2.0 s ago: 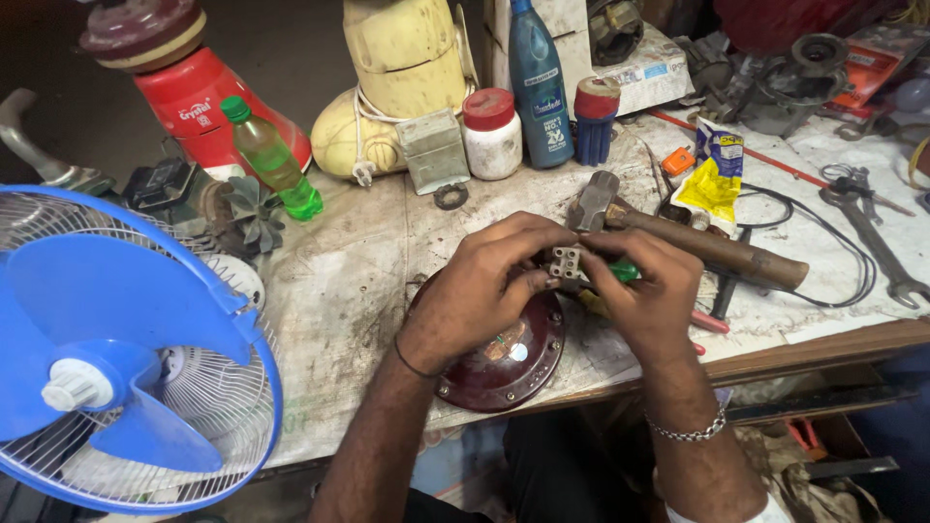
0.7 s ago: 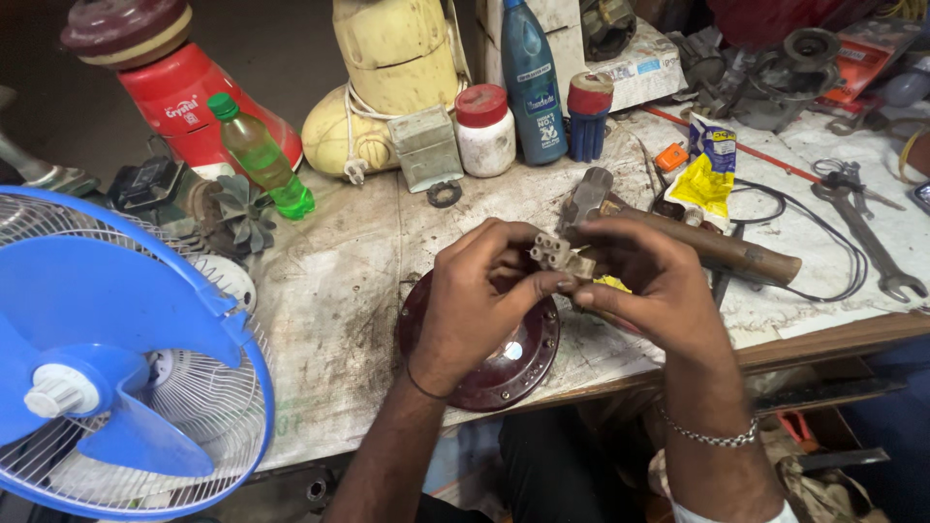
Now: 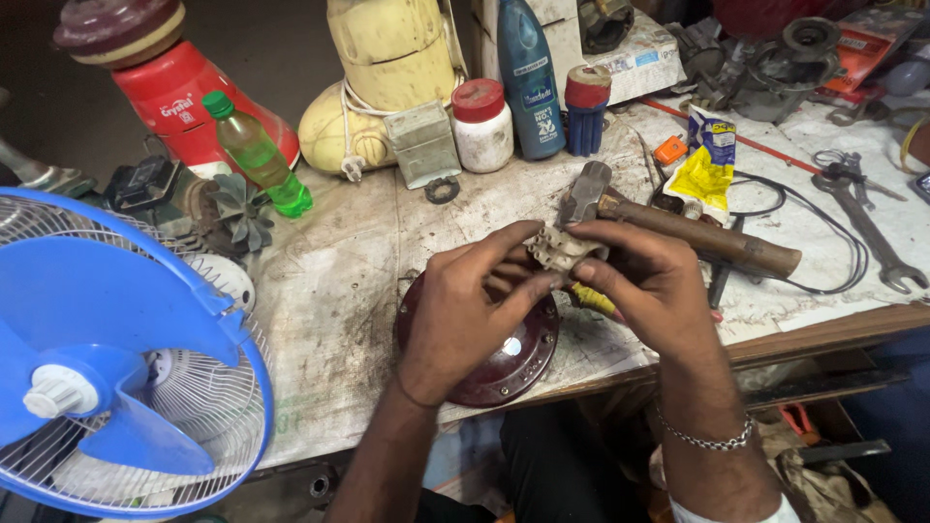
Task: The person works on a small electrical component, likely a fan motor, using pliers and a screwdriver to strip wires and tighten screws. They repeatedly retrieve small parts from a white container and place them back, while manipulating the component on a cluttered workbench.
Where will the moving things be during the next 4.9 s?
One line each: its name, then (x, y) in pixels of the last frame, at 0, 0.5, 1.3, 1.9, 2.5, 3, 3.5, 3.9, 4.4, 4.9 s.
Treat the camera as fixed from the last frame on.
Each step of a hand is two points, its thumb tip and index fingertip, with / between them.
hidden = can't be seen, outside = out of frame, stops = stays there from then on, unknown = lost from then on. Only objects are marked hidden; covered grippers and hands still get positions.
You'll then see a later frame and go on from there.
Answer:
beige plastic terminal connector: (562, 251) (589, 209) (593, 228) (595, 221) (543, 197) stops
small dark clamp bracket: hidden hidden hidden hidden hidden hidden (685, 198) (719, 180) (694, 188) (622, 206)
left hand: (549, 285)/(540, 226) (482, 289)/(466, 280) (474, 292)/(471, 281) (467, 296)/(468, 283) (482, 292)/(469, 284) (479, 296)/(469, 285) (470, 301)/(468, 286) (461, 305)/(467, 278) (448, 307)/(453, 272) (457, 313)/(461, 280)
right hand: (579, 269)/(578, 227) (610, 230)/(613, 195) (620, 224)/(602, 206) (615, 233)/(606, 210) (621, 263)/(618, 225) (612, 253)/(617, 230) (674, 211)/(692, 201) (718, 191)/(720, 181) (704, 198)/(704, 181) (632, 220)/(635, 197)

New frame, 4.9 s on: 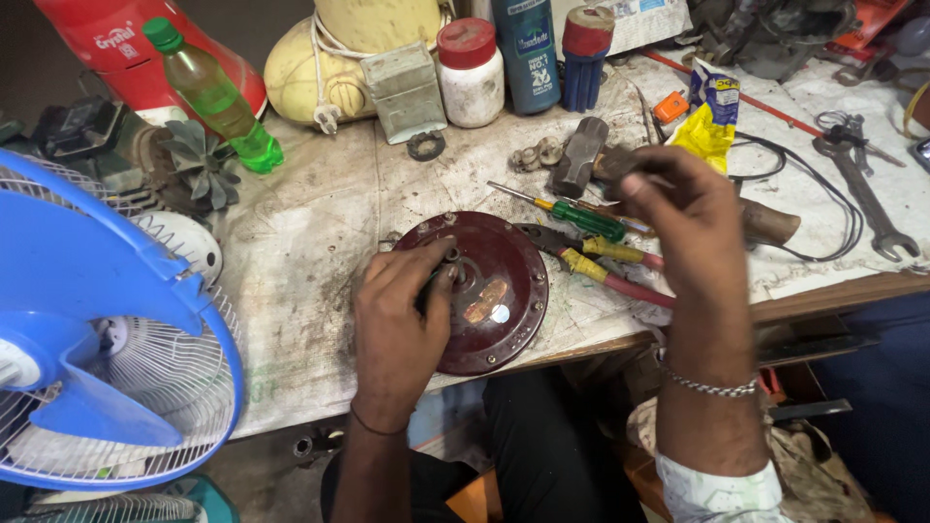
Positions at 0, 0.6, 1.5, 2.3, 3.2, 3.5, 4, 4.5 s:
small dark clamp bracket: (618, 167) (477, 266) (461, 270) stops
wooden-handled hammer: (671, 190) (671, 190) (671, 190) (671, 190) (668, 190) (693, 172) stops
amber-handled tester screwdriver: (609, 214) (609, 214) (609, 214) (609, 214) (609, 214) (609, 214) (609, 214) (690, 184)
left hand: (442, 277)/(446, 243) (459, 298)/(446, 243) (453, 264)/(445, 248) (462, 283)/(440, 244) stops
right hand: (627, 182)/(632, 157) (487, 269)/(482, 237) (477, 272)/(468, 244) (558, 226)/(554, 188) (668, 216)/(696, 182) (692, 190)/(732, 172) (692, 191)/(700, 172) (713, 219)/(716, 195)

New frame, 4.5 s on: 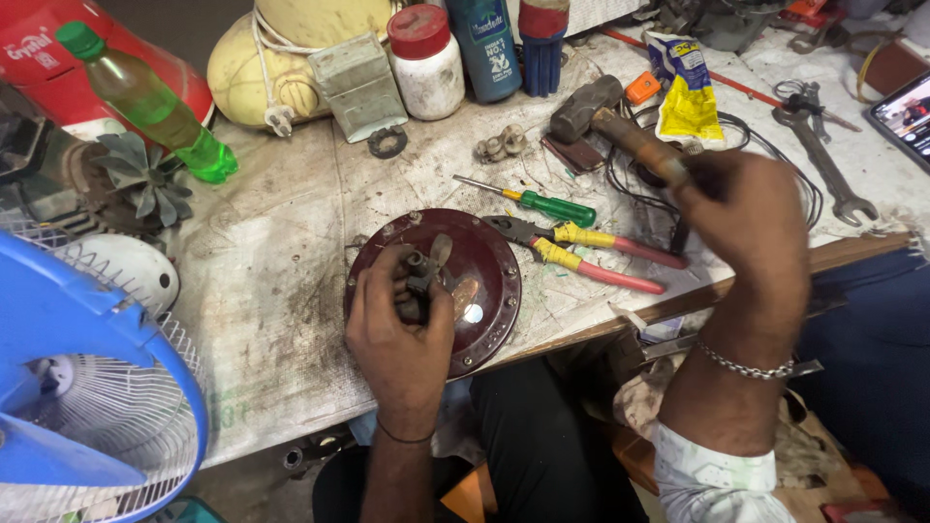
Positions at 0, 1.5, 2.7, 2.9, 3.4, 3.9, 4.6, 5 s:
amber-handled tester screwdriver: (657, 163) (596, 152) (477, 255) (481, 252) (476, 255) (465, 256) (520, 281) (509, 282)
left hand: (431, 287)/(405, 246) (440, 275)/(411, 235) (445, 284)/(412, 258) (449, 287)/(428, 274) (449, 290)/(433, 286) (450, 278)/(412, 239) stops
right hand: (682, 196)/(683, 172) (602, 171)/(605, 153) (464, 270)/(466, 248) (464, 270)/(467, 246) (466, 269)/(462, 245) (462, 271)/(461, 249) (517, 299)/(506, 270) (504, 299)/(497, 266)

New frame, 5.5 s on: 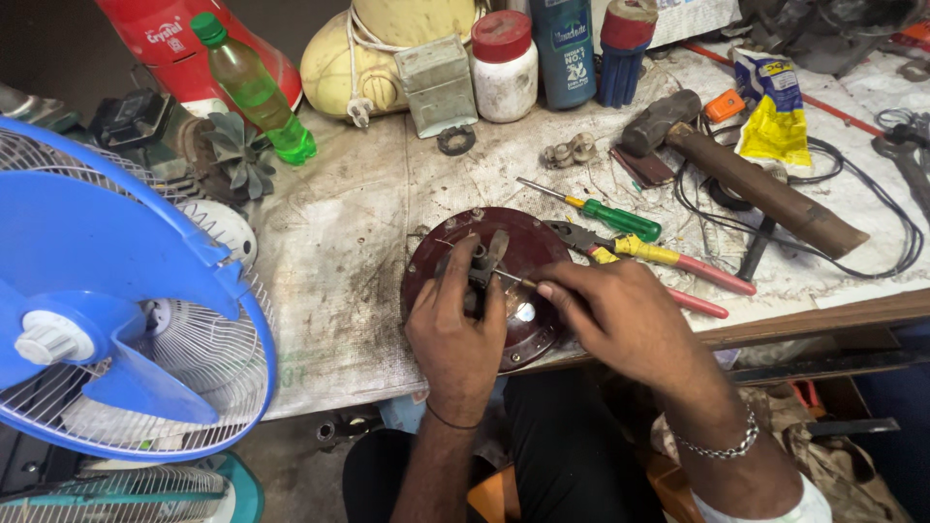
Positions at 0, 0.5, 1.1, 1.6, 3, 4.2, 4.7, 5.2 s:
amber-handled tester screwdriver: (552, 292) (554, 291) (544, 287) (546, 281) (544, 284) (562, 264) (598, 234) hidden
right hand: (542, 293)/(539, 278) (536, 302)/(542, 280) (547, 309)/(542, 279) (547, 299)/(547, 272) (547, 298)/(545, 273) (552, 288)/(547, 243) (593, 245)/(600, 217) (723, 186)/(761, 166)

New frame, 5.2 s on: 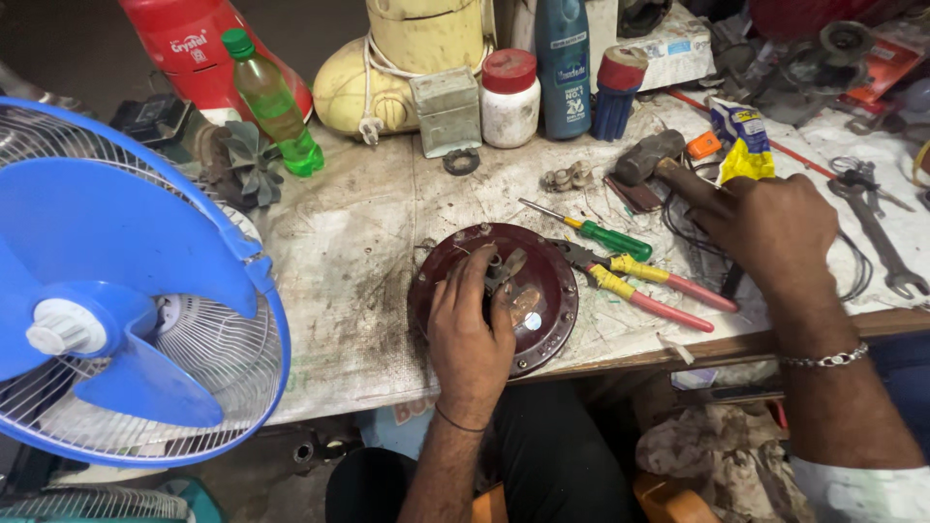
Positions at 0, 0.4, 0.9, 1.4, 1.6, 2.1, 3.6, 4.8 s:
round maroon fan motor: (493, 301) (493, 301) (491, 301) (451, 294) (428, 294) (431, 294) stops
small dark clamp bracket: (503, 272) (502, 274) (503, 274) (452, 271) (427, 268) (434, 269) (441, 268) (444, 268)
wooden-handled hammer: (721, 205) (720, 192) (758, 203) stops
amber-handled tester screwdriver: hidden hidden hidden hidden hidden (677, 230) (499, 268) (517, 82)
green-handled screwdriver: (593, 230) (593, 230) (593, 230) (601, 234) (655, 214) hidden (699, 248) (699, 248)
pliers with red and yellow handles: (625, 276) (625, 276) (625, 276) (614, 266) (654, 246) stops
left hand: (499, 293)/(488, 247) (498, 294)/(485, 250) (498, 296)/(485, 251) (443, 288)/(428, 248) (422, 295)/(406, 250) (429, 292)/(412, 248) (448, 284)/(421, 243) (455, 280)/(426, 231)
right hand: (700, 219)/(733, 202) (711, 204)/(749, 202) (744, 197)/(783, 209) (597, 295)/(626, 239) (629, 261)/(681, 239) (655, 244)/(683, 228) (474, 284)/(484, 268) (429, 120)/(472, 9)

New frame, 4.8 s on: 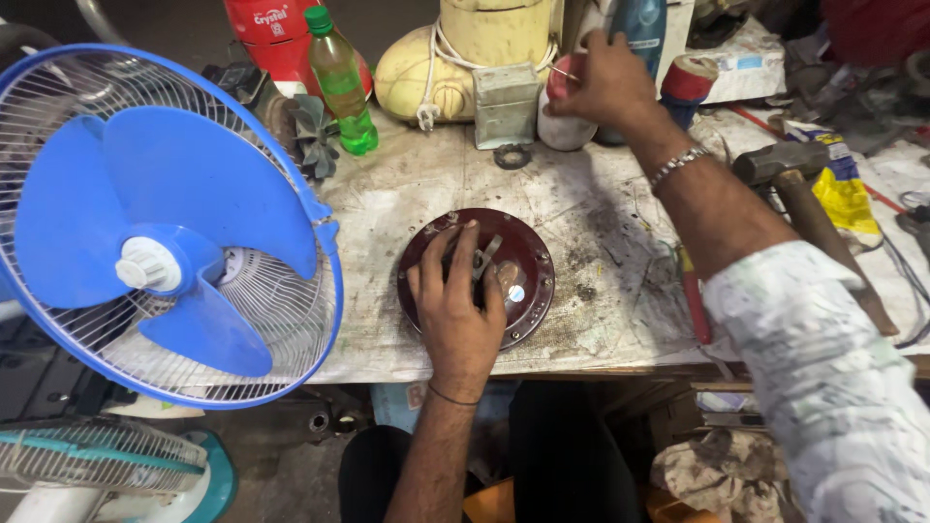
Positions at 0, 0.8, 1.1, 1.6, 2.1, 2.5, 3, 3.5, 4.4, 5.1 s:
amber-handled tester screwdriver: (583, 81) (690, 169) (678, 179) (752, 182) (707, 245) (660, 272) (653, 293) (629, 293) (625, 232) (602, 226)
white plastic jar: (567, 121) (635, 210) (632, 211) (638, 204) (638, 204) (625, 221) (602, 244) (616, 236) (606, 235) (599, 231)
red jar lid: (570, 78) (661, 166) (651, 172) (704, 181) (653, 270) (647, 291) stops
left hand: (494, 271)/(472, 219) (509, 274)/(469, 230) (509, 274)/(469, 233) (509, 274)/(469, 235) (507, 276)/(465, 237) (505, 281)/(464, 234) (597, 292)/(571, 199) (613, 277)/(575, 170) (614, 274)/(565, 172) (613, 264)/(558, 165)
right hand: (490, 110)/(548, 5) (641, 201)/(654, 122) (636, 221)/(641, 142) (684, 210)/(713, 138) (654, 261)/(694, 186) (649, 271)/(652, 237) (633, 290)/(627, 255) (628, 306)/(607, 234) (616, 247)/(605, 223) (611, 232)/(598, 219)

